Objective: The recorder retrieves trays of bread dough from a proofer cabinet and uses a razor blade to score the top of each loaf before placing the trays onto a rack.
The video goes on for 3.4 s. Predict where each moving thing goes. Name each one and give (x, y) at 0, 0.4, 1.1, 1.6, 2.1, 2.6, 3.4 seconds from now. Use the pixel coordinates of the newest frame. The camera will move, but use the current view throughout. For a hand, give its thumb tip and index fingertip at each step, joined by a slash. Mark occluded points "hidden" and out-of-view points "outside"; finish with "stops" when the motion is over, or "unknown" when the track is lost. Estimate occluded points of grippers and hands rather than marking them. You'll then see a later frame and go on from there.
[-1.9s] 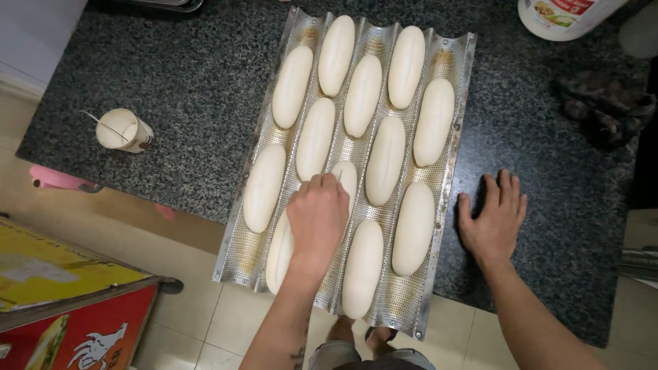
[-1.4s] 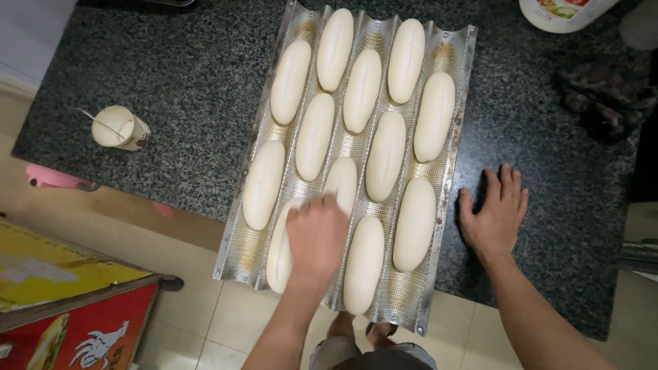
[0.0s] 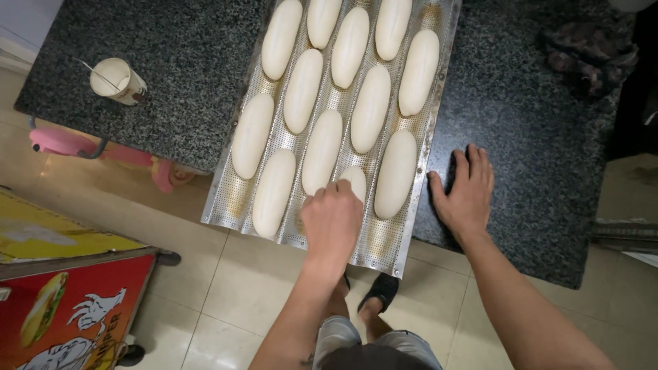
razor blade: hidden (342, 243) (400, 134) (393, 170) (385, 209) (186, 210) (117, 120)
left hand: (340, 194)/(344, 200) (340, 259)/(337, 265) (396, 147)/(391, 151) (392, 146)/(392, 151) (378, 225)/(374, 226) (181, 223)/(181, 222) (106, 133)/(117, 130)
right hand: (430, 174)/(456, 152) (434, 171)/(460, 150) (428, 166)/(455, 144) (426, 165)/(454, 142) (429, 167)/(458, 144) (438, 160)/(448, 146) (464, 221)/(461, 223)

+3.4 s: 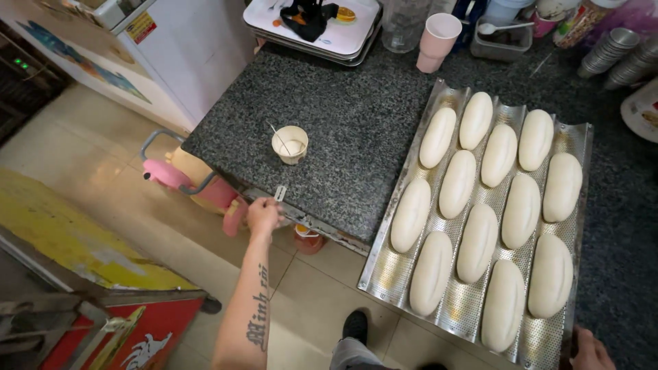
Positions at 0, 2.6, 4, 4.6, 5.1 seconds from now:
left hand: (269, 202)/(275, 201) outside unknown

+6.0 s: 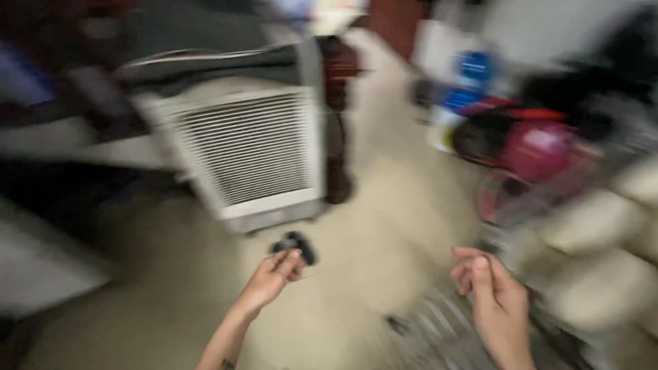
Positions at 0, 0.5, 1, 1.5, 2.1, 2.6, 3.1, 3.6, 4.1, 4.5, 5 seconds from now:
left hand: (293, 256)/(300, 266) outside outside outside outside outside outside outside outside outside outside
right hand: (480, 263)/(456, 256) (138, 194)/(134, 201) outside outside outside outside outside outside outside outside outside

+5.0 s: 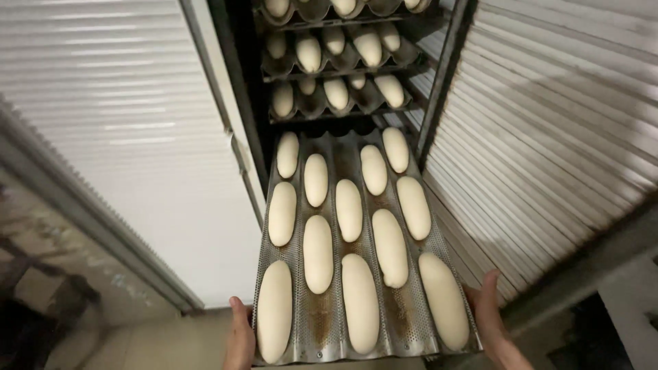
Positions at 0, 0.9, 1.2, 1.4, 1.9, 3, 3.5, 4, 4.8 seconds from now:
perforated metal tray with thirteen dough loaves: (350, 221) outside outside hidden outside outside outside outside outside
left hand: (232, 301)/(261, 310) outside outside unknown
right hand: (497, 274)/(438, 283) outside outside outside outside outside outside outside outside

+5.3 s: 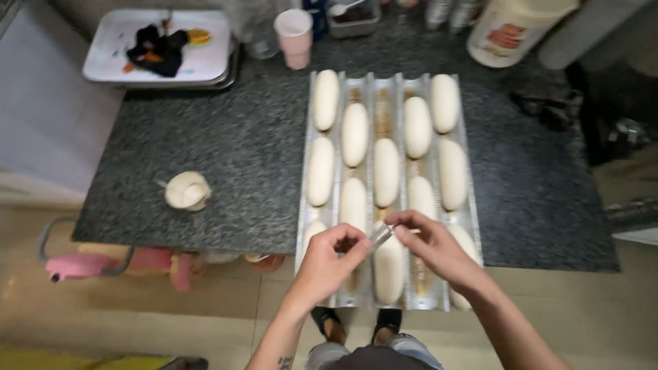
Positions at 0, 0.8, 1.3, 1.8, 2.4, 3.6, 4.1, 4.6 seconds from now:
razor blade: (381, 236) (411, 238) (344, 147) (310, 78) hidden (342, 102) (335, 122) (326, 146)
left hand: (367, 247)/(366, 249) (396, 251)/(395, 251) (338, 160)/(335, 166) (308, 89)/(304, 94) (307, 76)/(305, 78) (340, 115)/(336, 114) (340, 124)/(340, 126) (323, 163)/(321, 163)
right hand: (397, 231)/(386, 224) (419, 240)/(416, 237) (478, 162)/(484, 160) (459, 186)/(482, 173) (462, 198)/(483, 183) (454, 185)/(478, 172) stops

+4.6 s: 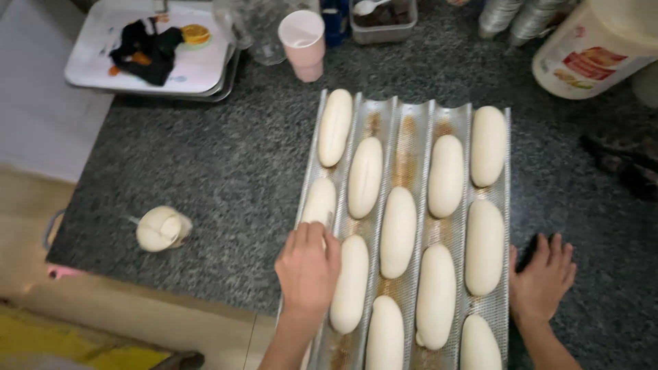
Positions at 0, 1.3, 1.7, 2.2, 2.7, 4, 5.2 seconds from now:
razor blade: (330, 219) hidden hidden hidden outside hidden hidden
left hand: (326, 236)/(323, 237) (304, 304)/(301, 307) (290, 334)/(287, 335) (296, 327)/(292, 331) outside (349, 358)/(350, 363) outside
right hand: (510, 252)/(543, 239) (521, 249)/(552, 235) (523, 246)/(556, 235) (524, 246)/(555, 236) (523, 245)/(554, 236) (517, 246)/(550, 234) (515, 240)/(549, 230)

